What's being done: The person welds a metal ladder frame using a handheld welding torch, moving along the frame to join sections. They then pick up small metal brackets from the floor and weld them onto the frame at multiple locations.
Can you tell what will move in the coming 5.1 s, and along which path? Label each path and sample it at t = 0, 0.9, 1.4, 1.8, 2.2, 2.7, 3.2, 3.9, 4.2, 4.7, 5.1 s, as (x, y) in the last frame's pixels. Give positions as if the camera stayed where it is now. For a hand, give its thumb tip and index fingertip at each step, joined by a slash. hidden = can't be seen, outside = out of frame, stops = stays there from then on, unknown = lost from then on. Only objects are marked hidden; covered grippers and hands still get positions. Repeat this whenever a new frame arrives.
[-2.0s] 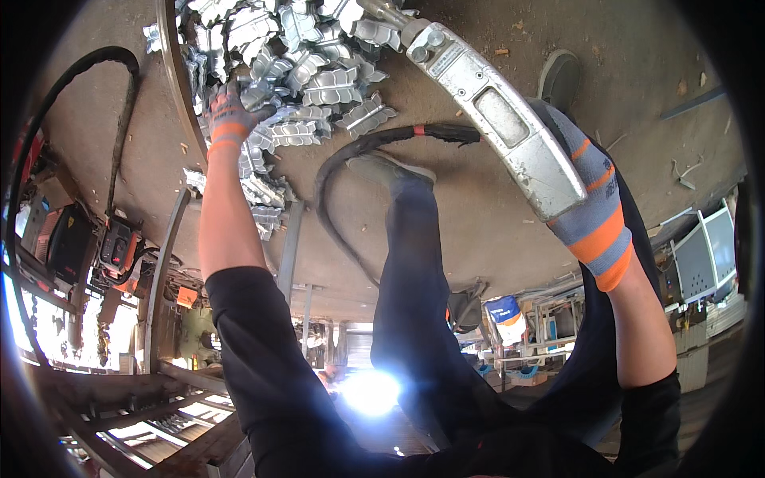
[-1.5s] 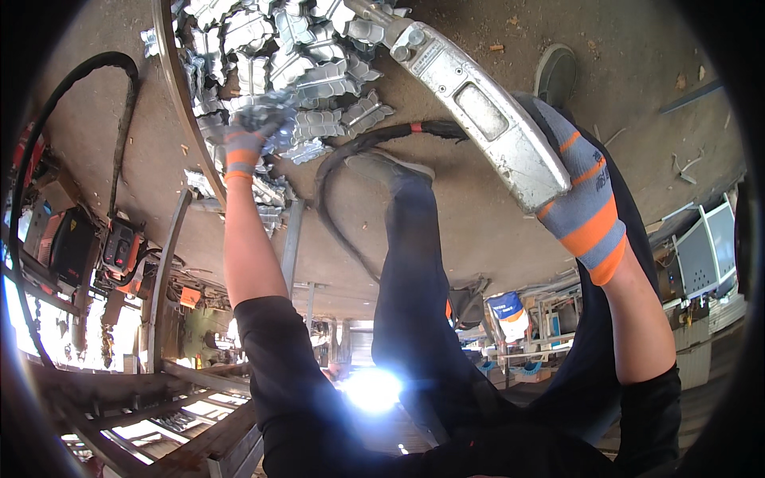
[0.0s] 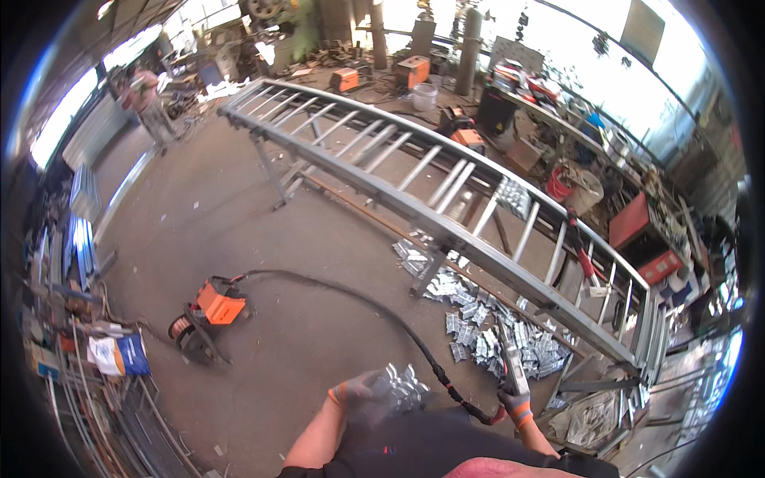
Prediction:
handheld welding torch: (514, 364) (319, 229) (350, 208) (312, 186) (292, 177) (261, 171) (262, 156) (232, 139) (201, 129) (134, 119) (124, 104)
butterfly-shaped metal bracket: (404, 387) (244, 233) (333, 140) (366, 133) (327, 127) (331, 123) (292, 122) (289, 115) (254, 121) (223, 114) (200, 114)
left hand: (376, 396)/(399, 378) (226, 230)/(245, 225) (327, 133)/(335, 134) (362, 130)/(368, 132) (323, 120)/(333, 123) (325, 116)/(328, 125) (293, 116)/(293, 121) (288, 106)/(292, 111) (260, 111)/(263, 115) (227, 106)/(230, 112) (202, 110)/(201, 116)
right hand: (500, 389)/(503, 380) (323, 252)/(331, 241) (332, 224)/(345, 219) (294, 192)/(308, 187) (275, 181)/(288, 178) (249, 175)/(256, 174) (249, 159)/(256, 158) (226, 141)/(234, 139) (203, 126)/(209, 130) (140, 118)/(138, 117) (131, 105)/(130, 101)

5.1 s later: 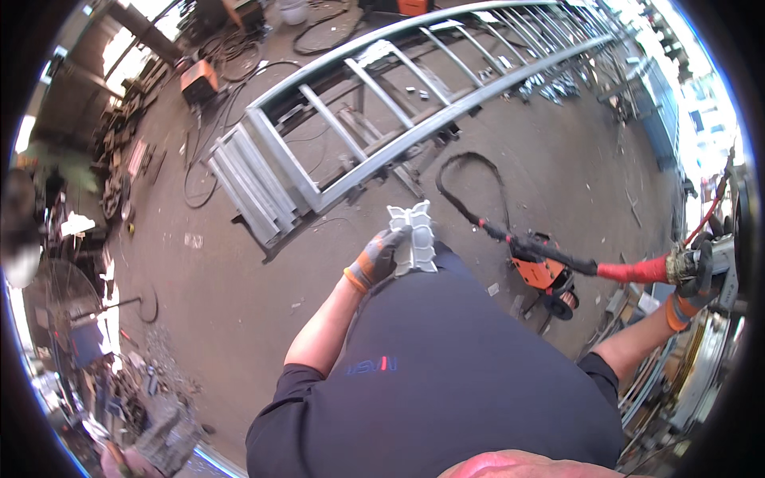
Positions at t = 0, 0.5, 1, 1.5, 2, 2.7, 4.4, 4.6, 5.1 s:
handheld welding torch: (715, 265) (555, 70) (390, 121) (365, 140) (350, 135) (339, 142) (331, 142) stops
butterfly-shaped metal bracket: (412, 237) (340, 173) (307, 143) (311, 133) (316, 133) (312, 145) stops
left hand: (406, 228)/(422, 230) (336, 176)/(341, 168) (309, 143)/(313, 143) (313, 132)/(317, 130) (318, 130)/(325, 131) (322, 145)/(328, 146) (319, 144)/(336, 144) (317, 145)/(337, 144) (320, 142)/(331, 141)
right hand: (706, 251)/(713, 241) (552, 125)/(539, 114) (391, 147)/(383, 111) (356, 163)/(359, 131) (343, 160)/(343, 140) (337, 160)/(337, 137) (327, 162)/(326, 149) stops

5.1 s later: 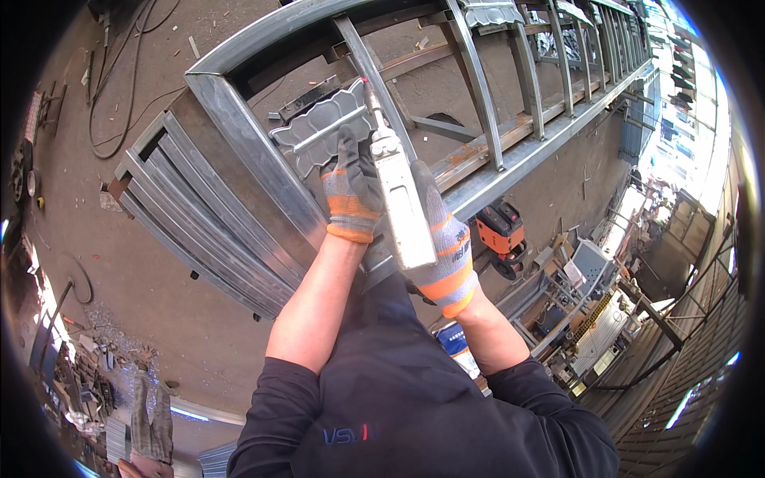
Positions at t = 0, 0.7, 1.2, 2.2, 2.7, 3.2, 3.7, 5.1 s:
handheld welding torch: (402, 198) (401, 199) (403, 199) (405, 199) (420, 240) (419, 242) stops
left hand: (342, 135)/(362, 135) (335, 138)/(365, 138) (334, 135)/(364, 137) (335, 134)/(364, 139) (344, 131)/(356, 126) (339, 132)/(342, 124) stops
right hand: (397, 244)/(392, 214) (394, 247)/(389, 212) (396, 248)/(390, 212) (397, 249)/(392, 216) (412, 278)/(414, 244) (415, 277)/(415, 246) (412, 275)/(410, 243) (408, 276)/(408, 247)

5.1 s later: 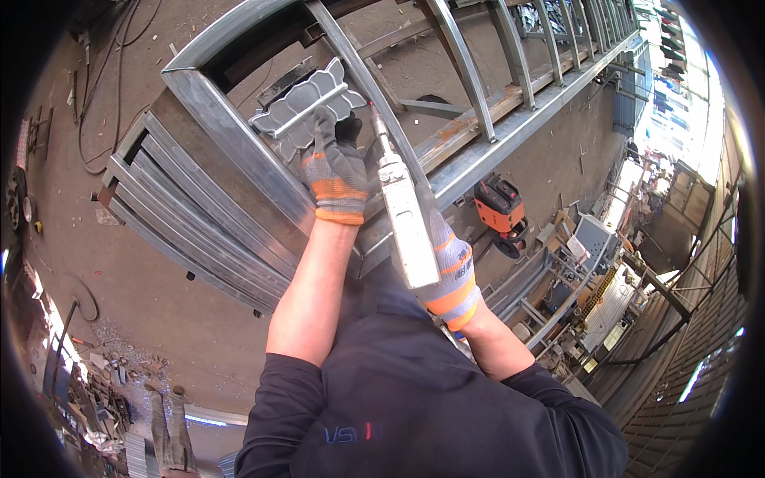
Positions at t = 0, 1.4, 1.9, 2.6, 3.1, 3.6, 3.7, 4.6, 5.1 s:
handheld welding torch: (408, 221) (405, 218) (405, 218) (426, 233) (373, 191) (371, 186) (370, 186) (365, 197) (365, 195)
left hand: (320, 116)/(325, 109) (324, 119)/(330, 109) (312, 124)/(334, 118) (296, 147)/(320, 129) (314, 178)/(328, 167) (301, 182)/(335, 147) (291, 183)/(327, 143) (277, 187)/(327, 132) (294, 183)/(322, 132)
right hand: (404, 256)/(401, 226) (401, 250)/(397, 220) (397, 248)/(404, 200) (415, 270)/(411, 228) (383, 235)/(366, 177) (377, 232)/(361, 175) (376, 233)/(361, 175) (374, 240)/(359, 176) (373, 239)/(356, 175)

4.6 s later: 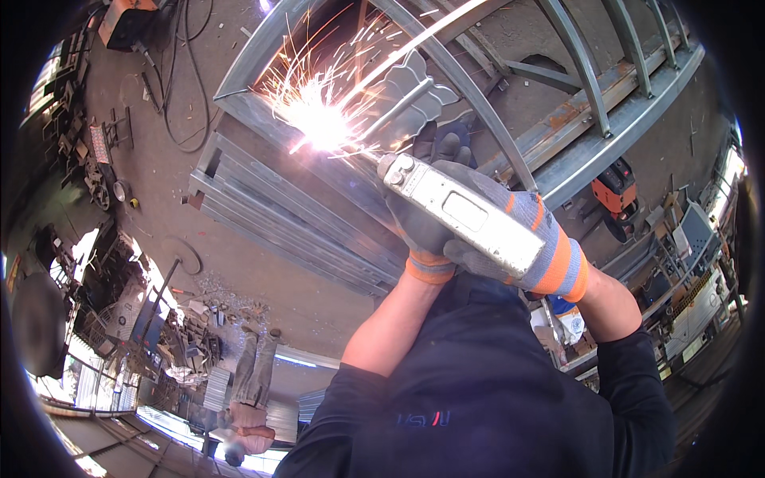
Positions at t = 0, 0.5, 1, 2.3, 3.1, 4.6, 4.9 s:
handheld welding torch: (459, 212) (458, 211) (457, 212) (500, 237) (494, 231) (494, 239) (493, 239)
left hand: (367, 189)/(417, 129) (382, 192)/(412, 128) (377, 190)/(419, 128) (437, 221)/(452, 177) (448, 226)/(455, 184) (438, 232)/(453, 183) (438, 229)/(454, 184)
right hand: (464, 260)/(453, 187) (463, 259)/(449, 188) (459, 259)/(447, 181) (502, 278)/(485, 214) (489, 273)/(477, 206) (494, 280)/(480, 211) (494, 282)/(478, 216)

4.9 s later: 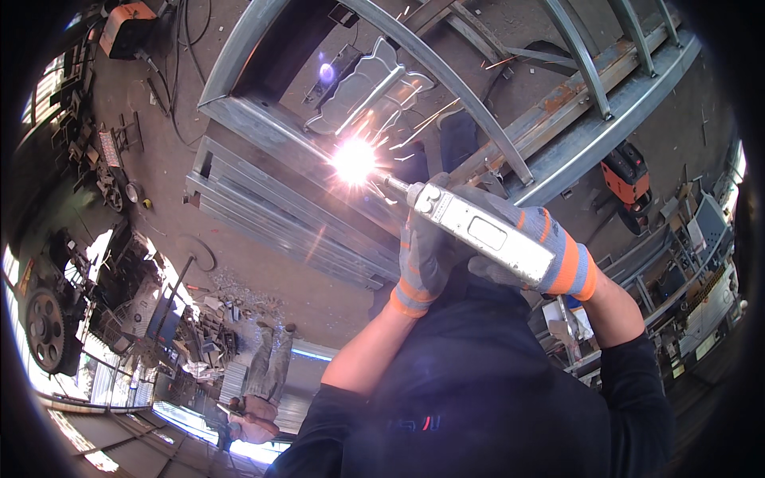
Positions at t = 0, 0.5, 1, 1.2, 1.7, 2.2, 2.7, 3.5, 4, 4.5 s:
handheld welding torch: (479, 231) (503, 230) (700, 267) hidden hidden hidden hidden hidden (708, 93) (672, 58)
left hand: (419, 222)/(443, 175) (431, 224)/(445, 177) (439, 254)/(462, 182) (505, 258)/(522, 188) (553, 169)/(541, 114) outside outside (562, 8)/(555, 9) (558, 12)/(566, 11) (519, 3)/(539, 15)
right hand: (481, 277)/(464, 207) (503, 275)/(490, 208) (672, 285)/(690, 248) unknown

